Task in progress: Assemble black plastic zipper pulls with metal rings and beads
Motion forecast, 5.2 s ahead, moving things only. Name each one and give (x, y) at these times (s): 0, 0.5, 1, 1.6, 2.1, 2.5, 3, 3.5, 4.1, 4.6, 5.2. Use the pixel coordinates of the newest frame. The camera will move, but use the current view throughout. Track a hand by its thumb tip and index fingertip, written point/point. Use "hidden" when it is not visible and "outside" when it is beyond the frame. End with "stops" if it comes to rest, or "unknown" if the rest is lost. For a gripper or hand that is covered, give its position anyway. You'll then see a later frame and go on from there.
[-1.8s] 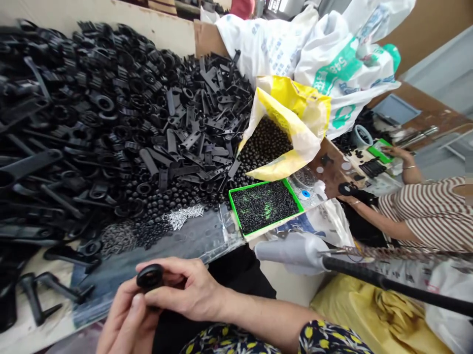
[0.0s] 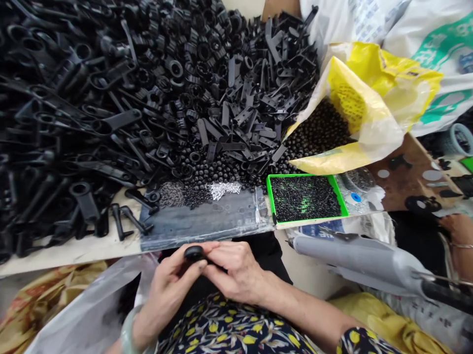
black plastic pull with ring end: (194, 255) (211, 235) (201, 227) (210, 241) (210, 240) (207, 238) (202, 240) (212, 227) (213, 225) (215, 230) (215, 229)
flat black plastic cover plate: hidden hidden hidden hidden hidden hidden hidden (216, 234) (216, 231) (234, 230) (222, 239)
left hand: (206, 260)/(212, 243) (212, 242)/(220, 223) (204, 232)/(213, 226) (217, 256)/(221, 245) (219, 245)/(223, 241) (211, 254)/(215, 229) (202, 239)/(211, 233) (213, 229)/(216, 222) stops
right hand: (201, 268)/(206, 273) (207, 250)/(200, 241) (211, 238)/(209, 217) (198, 253)/(192, 236) (198, 252)/(193, 231) (201, 247)/(199, 222) (204, 252)/(208, 217) (223, 244)/(216, 233) (225, 244)/(216, 234) (240, 235)/(232, 225) (232, 245)/(220, 234)

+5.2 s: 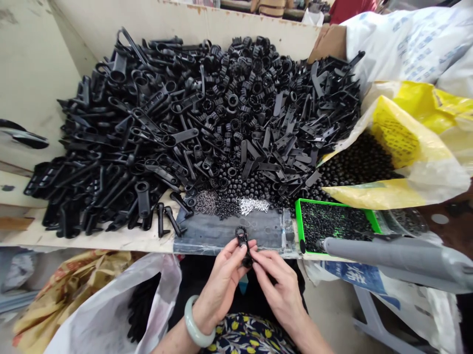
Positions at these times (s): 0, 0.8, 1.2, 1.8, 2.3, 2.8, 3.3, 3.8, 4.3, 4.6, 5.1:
black plastic pull with ring end: (243, 245) (244, 243) (244, 242) (244, 241) (243, 240) (243, 239) (244, 238) (244, 248) (246, 256) (246, 257) (249, 268)
flat black plastic cover plate: (250, 258) (246, 251) (246, 250) (247, 248) (246, 246) hidden hidden hidden hidden hidden hidden
left hand: (246, 246)/(246, 237) (240, 247)/(246, 238) (241, 246)/(246, 237) (242, 246)/(246, 237) (245, 246)/(246, 238) (251, 241)/(252, 244) (252, 241)/(252, 247) (250, 247)/(252, 251) (246, 267)/(252, 249) (245, 270)/(251, 250) (244, 298)/(246, 265)
right hand: (259, 266)/(249, 252) (251, 266)/(245, 253) (253, 264)/(247, 253) (255, 261)/(248, 254) (251, 261)/(243, 253) (247, 265)/(242, 254) (245, 265)/(240, 255) (255, 261)/(255, 251) (245, 263)/(240, 251) (244, 267)/(239, 251) (238, 277)/(231, 259)

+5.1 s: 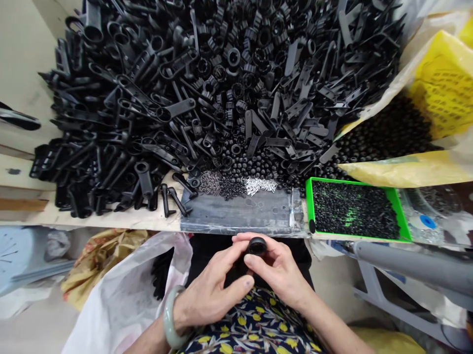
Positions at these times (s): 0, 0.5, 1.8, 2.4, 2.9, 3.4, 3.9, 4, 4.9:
black plastic pull with ring end: (256, 248) (253, 248) (250, 246) (241, 230) (240, 228) (244, 231) (247, 243) (249, 245) (223, 222)
left hand: (251, 275)/(252, 244) (257, 263)/(261, 246) (256, 259)/(258, 248) (246, 245)/(250, 220) (246, 239)/(248, 219) (247, 249)/(253, 228) (255, 258)/(256, 242) (255, 258)/(257, 242) (206, 218)/(219, 218)
right hand: (245, 257)/(237, 239) (242, 257)/(235, 239) (239, 254)/(233, 237) (235, 232)/(229, 218) (232, 229)/(228, 215) (235, 243)/(227, 222) (238, 257)/(228, 236) (238, 257)/(229, 237) (241, 229)/(235, 225)

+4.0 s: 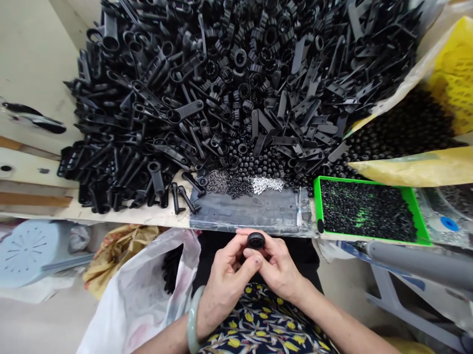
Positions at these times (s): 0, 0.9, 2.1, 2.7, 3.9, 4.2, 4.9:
black plastic pull with ring end: (256, 242) (231, 220) (245, 207) (243, 206) hidden hidden hidden
left hand: (262, 255)/(264, 239) (214, 215)/(227, 215) (247, 184)/(251, 179) (254, 223)/(256, 216) (252, 215)/(261, 205) (258, 214)/(263, 209) (258, 211)/(260, 207)
right hand: (246, 253)/(237, 234) (248, 227)/(242, 223) (257, 212)/(255, 207) (262, 233)/(259, 223) (257, 210)/(255, 207) (261, 212)/(257, 206) (264, 214)/(258, 205)

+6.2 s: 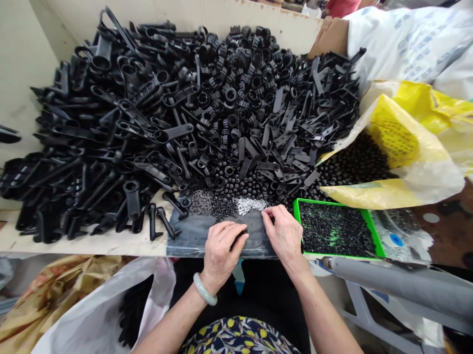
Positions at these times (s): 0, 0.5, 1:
right hand: (266, 211)/(265, 215) (252, 232)/(252, 239) (252, 240)/(251, 243)

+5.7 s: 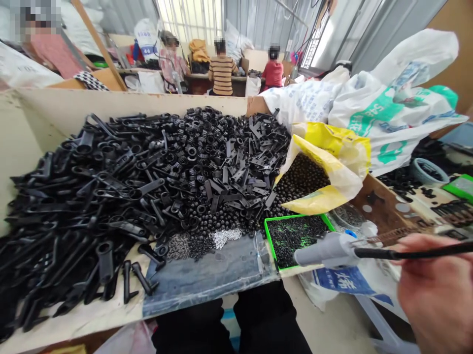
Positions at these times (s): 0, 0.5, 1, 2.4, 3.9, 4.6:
black plastic pull with ring end: hidden hidden hidden (170, 279) (172, 269) hidden

